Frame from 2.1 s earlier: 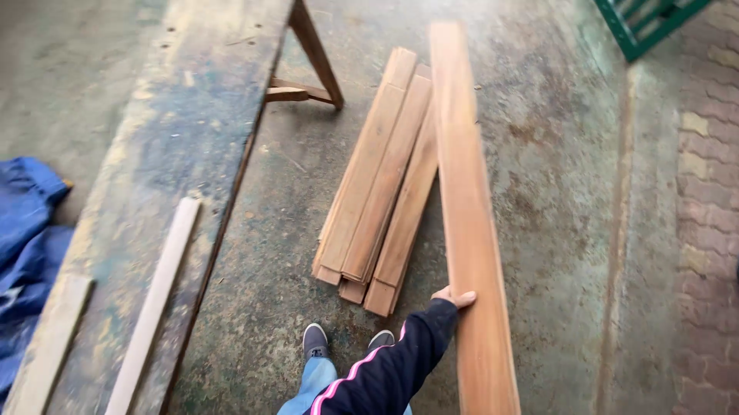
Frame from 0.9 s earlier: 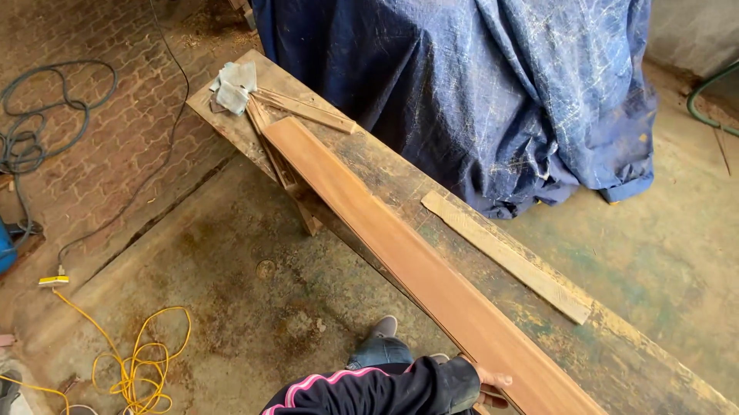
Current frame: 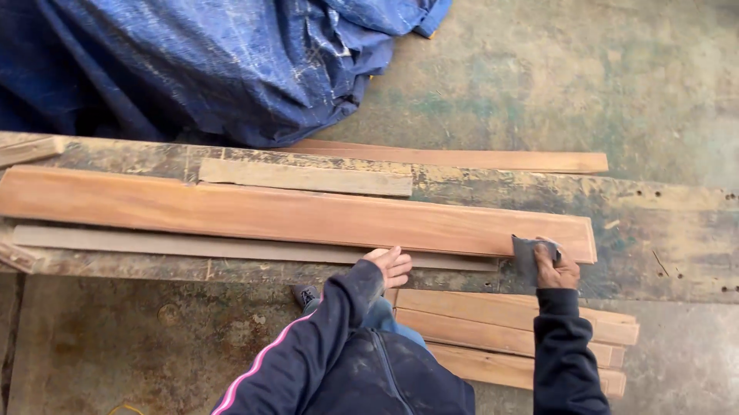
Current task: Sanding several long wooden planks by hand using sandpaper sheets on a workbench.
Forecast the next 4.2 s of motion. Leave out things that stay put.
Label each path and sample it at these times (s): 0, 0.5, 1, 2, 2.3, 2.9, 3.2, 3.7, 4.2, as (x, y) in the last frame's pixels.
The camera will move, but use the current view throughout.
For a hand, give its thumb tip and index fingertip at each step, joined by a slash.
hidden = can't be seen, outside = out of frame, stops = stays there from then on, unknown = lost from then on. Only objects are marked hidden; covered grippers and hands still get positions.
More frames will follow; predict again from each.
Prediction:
light blue sandpaper sheet: (531, 256) (532, 251) (556, 240) (433, 221) (305, 236) (372, 239) (313, 232) (222, 221) (235, 232)
left hand: (395, 250)/(399, 252) (333, 240)/(315, 200) (281, 224)/(233, 182) (249, 236)/(221, 189) (248, 237)/(220, 190) (255, 242)/(225, 197) (141, 199)/(96, 180) outside outside
right hand: (541, 246)/(539, 243) (532, 255)/(538, 250) (536, 234)/(546, 230) (419, 221)/(427, 212) (295, 254)/(294, 227) (365, 254)/(362, 232) (353, 212)/(341, 194) (222, 244)/(205, 221) (229, 245)/(224, 233)

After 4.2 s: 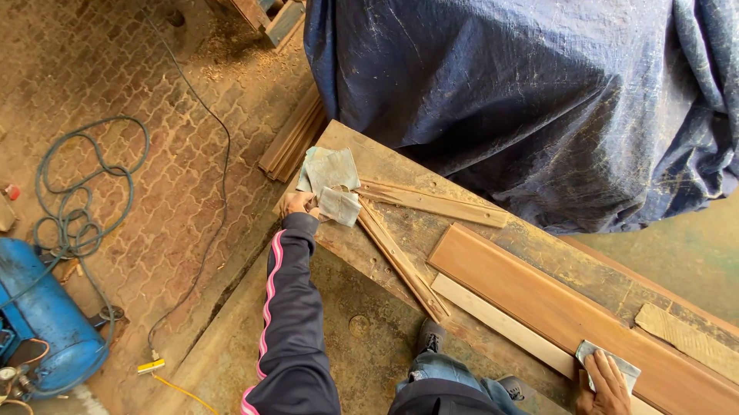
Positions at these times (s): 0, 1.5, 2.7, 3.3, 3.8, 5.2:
light blue sandpaper sheet: (607, 368) outside outside outside outside outside
worn brown sandpaper piece: (312, 207) outside outside outside outside outside
left hand: (318, 208)/(313, 194) outside outside outside outside outside
right hand: (586, 373)/(590, 360) outside outside outside outside outside

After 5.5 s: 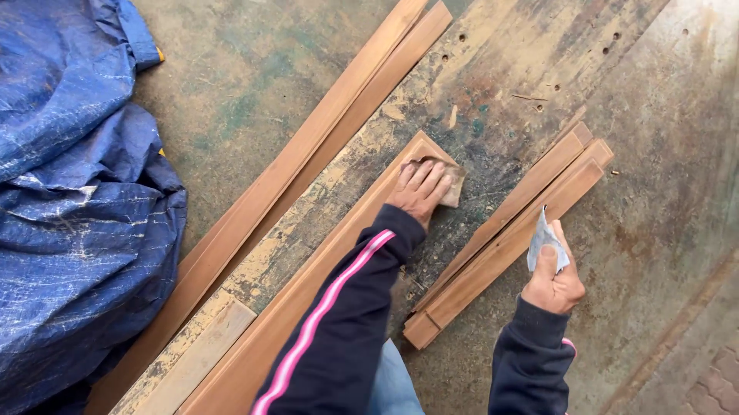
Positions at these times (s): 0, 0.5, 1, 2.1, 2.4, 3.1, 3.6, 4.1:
light blue sandpaper sheet: (546, 243) (524, 255) (432, 220) (448, 207) (433, 225) (381, 242) (434, 166) (379, 224)
worn brown sandpaper piece: (441, 182) (435, 189) (289, 345) stops
left hand: (431, 208)/(448, 181) (421, 216)/(441, 190) (276, 361)/(292, 338) (279, 359)/(293, 337) (278, 358)/(293, 337) (282, 355)/(295, 339) (282, 363)/(294, 340) (283, 362)/(295, 339)
right hand: (549, 250)/(559, 232) (524, 260)/(527, 243) (421, 231)/(416, 213) (425, 220)/(422, 203) (423, 232)/(418, 215) (369, 253)/(365, 242) (409, 185)/(405, 168) (373, 240)/(362, 215)

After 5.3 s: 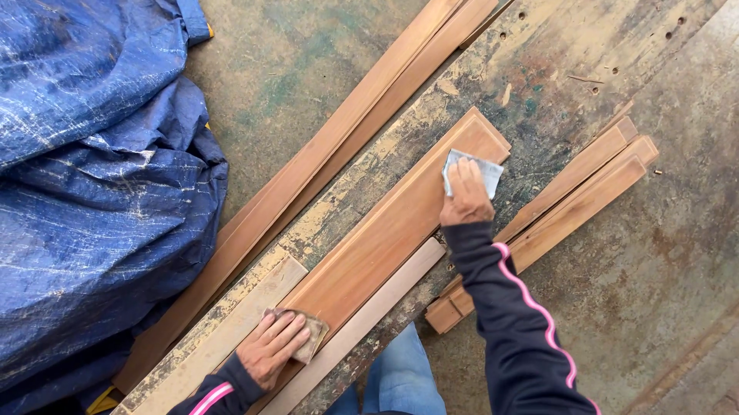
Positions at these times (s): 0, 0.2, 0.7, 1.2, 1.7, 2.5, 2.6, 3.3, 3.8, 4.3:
light blue sandpaper sheet: (472, 175) (333, 336) (350, 303) (570, 198) (565, 280) (545, 168) (499, 152) (454, 184) (465, 179) (447, 165)
worn brown sandpaper piece: (300, 333) (257, 376) (253, 371) (503, 151) (422, 208) (448, 192) (385, 250) (382, 241) (291, 356) (362, 274)
left hand: (280, 353)/(306, 326) (251, 392)/(262, 373) (256, 376)/(269, 364) (488, 173)/(513, 153) (411, 228)/(433, 202) (438, 211)/(457, 184) (373, 273)/(391, 243) (376, 262)/(387, 234) (288, 371)/(298, 348) (355, 292)/(366, 263)
right hand: (445, 193)/(444, 173) (335, 333)/(327, 315) (342, 300)/(340, 288) (568, 202)/(576, 189) (569, 282)/(572, 268) (531, 178)/(539, 159) (479, 167)/(485, 142) (435, 194)/(435, 174) (441, 195)/(439, 180) (437, 173)/(432, 157)

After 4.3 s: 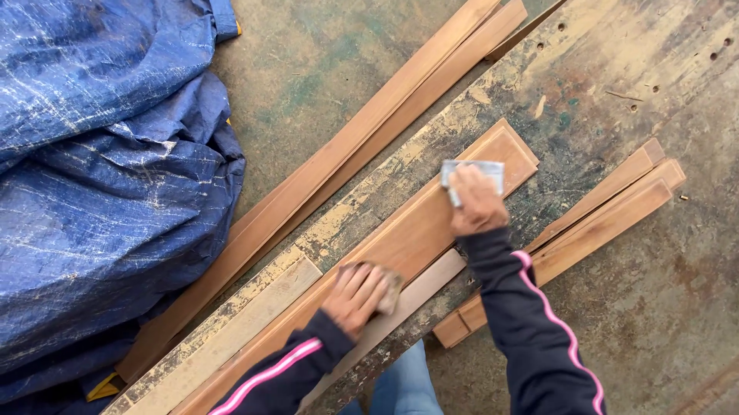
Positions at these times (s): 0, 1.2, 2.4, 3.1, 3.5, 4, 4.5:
light blue sandpaper sheet: (472, 181) (524, 152) (449, 243) (282, 364) (354, 291) (345, 309) (416, 280)
worn brown sandpaper piece: (376, 287) (448, 216) (401, 275) outside (281, 358) (228, 413) (320, 342)
left hand: (368, 306)/(382, 277) (444, 236)/(457, 206) (398, 295)/(414, 267) outside (279, 377)/(286, 352) outside/(229, 411) (307, 367)/(318, 345)
right hand: (461, 188)/(457, 172) (493, 170)/(496, 155) (435, 260)/(432, 235) (275, 390)/(266, 362) (332, 306)/(329, 288) (325, 321)/(327, 298) (384, 288)/(392, 276)

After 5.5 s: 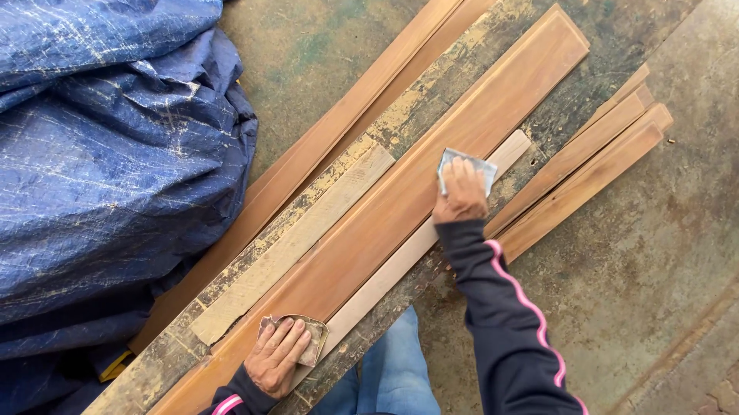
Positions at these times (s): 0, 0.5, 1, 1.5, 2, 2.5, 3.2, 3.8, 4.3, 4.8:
light blue sandpaper sheet: (466, 174) (446, 212) (401, 224) (316, 277) (352, 275) (495, 124) (397, 200) (478, 158) (508, 124) (439, 203)
worn brown sandpaper piece: (299, 339) (298, 339) (300, 340) (295, 337) (297, 338) (406, 201) (329, 297) (332, 295) (395, 236) (345, 282)
left hand: (293, 355)/(303, 331) (301, 360)/(303, 332) (292, 355)/(303, 332) (292, 353)/(304, 330) (294, 358)/(301, 330) (403, 223)/(410, 190) (329, 310)/(331, 290) (323, 310)/(334, 287) (389, 254)/(401, 225) (342, 294)/(348, 271)
right hand: (442, 192)/(442, 172) (425, 229)/(427, 203) (389, 230)/(385, 212) (324, 272)/(314, 255) (356, 297)/(336, 276) (477, 139)/(476, 115) (404, 213)/(384, 205) (471, 171)/(463, 156) (503, 135)/(492, 119) (444, 213)/(429, 190)

